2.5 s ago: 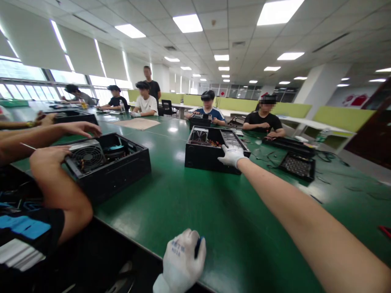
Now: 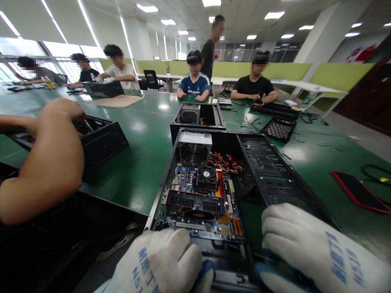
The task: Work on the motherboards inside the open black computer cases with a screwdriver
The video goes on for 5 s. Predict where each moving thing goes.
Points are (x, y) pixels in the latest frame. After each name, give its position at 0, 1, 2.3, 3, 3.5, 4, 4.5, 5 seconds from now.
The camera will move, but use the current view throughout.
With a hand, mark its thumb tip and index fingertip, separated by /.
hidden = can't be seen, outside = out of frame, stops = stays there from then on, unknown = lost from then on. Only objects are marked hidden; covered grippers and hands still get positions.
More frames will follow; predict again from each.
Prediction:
large black computer case with blue motherboard: (229, 203) (213, 216) (239, 211) (253, 206) (258, 199) stops
square CPU cooler with black fan: (207, 177) (222, 164) (222, 155) stops
left hand: (205, 263)/(189, 270) (203, 260)/(193, 266) (210, 207)/(205, 204) (208, 188)/(207, 180) stops
right hand: (256, 258)/(258, 249) (220, 173)/(225, 159) (253, 157)/(248, 152) (257, 161)/(249, 156) (258, 163)/(250, 161) stops

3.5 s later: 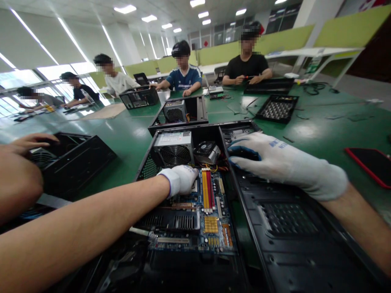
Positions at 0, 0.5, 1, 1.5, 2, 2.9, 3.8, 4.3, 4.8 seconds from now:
large black computer case with blue motherboard: (223, 213) (222, 216) (221, 215) (223, 215) (225, 216) (213, 214) (75, 247) (35, 221) outside
left hand: (194, 191)/(195, 179) (192, 191)/(194, 182) (192, 191)/(194, 182) (192, 191)/(194, 180) (192, 193)/(194, 181) (206, 174)/(199, 171) outside/(160, 289) (90, 278)/(101, 255) (73, 249)/(88, 234)
right hand: (233, 161)/(229, 157) (234, 161)/(229, 159) (235, 162)/(229, 158) (233, 163)/(230, 158) (233, 162)/(229, 156) (264, 150)/(264, 133) (186, 195)/(188, 177) (121, 186)/(146, 172) (133, 169)/(149, 151)

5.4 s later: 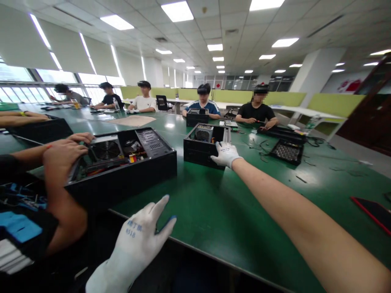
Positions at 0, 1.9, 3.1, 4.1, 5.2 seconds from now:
black computer case with red graphics card: (206, 145) (255, 212) (257, 217) stops
round CPU cooler with blue fan: hidden (227, 196) (234, 192) (249, 186) (245, 184)
left hand: (172, 215)/(169, 197) (249, 267)/(231, 259) (248, 268)/(230, 258) (247, 265)/(230, 260) (244, 263)/(230, 259)
right hand: (211, 156)/(217, 143) (284, 250)/(284, 245) (250, 206)/(245, 204) (266, 199)/(269, 201) (256, 197)/(240, 184)

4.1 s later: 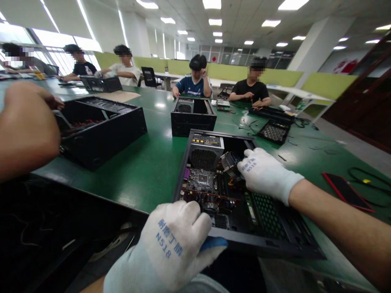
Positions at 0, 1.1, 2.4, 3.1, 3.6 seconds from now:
round CPU cooler with blue fan: (231, 164) (227, 162) (229, 163) (243, 162) (243, 162)
left hand: (217, 238)/(201, 234) (214, 236)/(201, 233) (214, 235)/(201, 231) (216, 180)/(215, 175) (202, 183)/(207, 173)
right hand: (246, 176)/(248, 177) (237, 174)/(223, 163) (230, 156)/(230, 149) (239, 155)/(235, 151) (239, 158)/(234, 151)

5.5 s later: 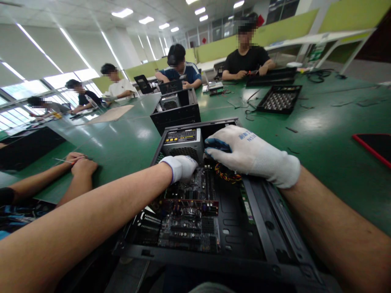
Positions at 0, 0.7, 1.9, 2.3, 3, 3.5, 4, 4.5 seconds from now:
black computer case with red graphics card: (208, 203) (207, 203) (208, 198) (201, 193) (119, 175) (75, 157) stops
right hand: (208, 151)/(207, 145) (208, 152)/(207, 144) (239, 147)/(247, 129) (235, 157)/(235, 138) (130, 152)/(134, 145) (168, 151)/(177, 145) (176, 128)/(181, 113) (177, 119)/(181, 112)

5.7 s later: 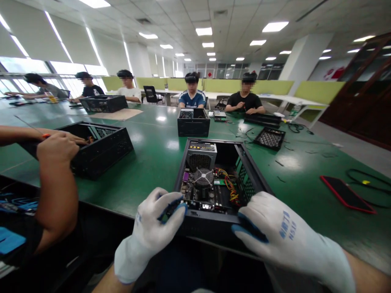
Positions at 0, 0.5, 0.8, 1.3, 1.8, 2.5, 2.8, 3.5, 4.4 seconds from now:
black computer case with black motherboard: (217, 187) (222, 197) (222, 194) (228, 199) (230, 200) (229, 199) (228, 198) (229, 199) (230, 203)
round finned aluminium CPU heatsink: (203, 177) (203, 177) (203, 177) (204, 186) (210, 181) (223, 171) (223, 169) (223, 168) hidden
left hand: (182, 204)/(182, 196) (188, 226)/(185, 230) (187, 224)/(185, 231) (186, 223)/(185, 230) (187, 224)/(184, 232) (187, 224)/(184, 231) (187, 224)/(185, 231) (187, 224)/(184, 231) (197, 195)/(204, 184)
right hand: (237, 231)/(240, 221) (253, 250)/(254, 245) (246, 236)/(245, 225) (208, 197)/(207, 179) (214, 193)/(217, 180) (226, 182)/(230, 170) (225, 181)/(230, 171) (224, 174)/(229, 169) (226, 167)/(225, 163)

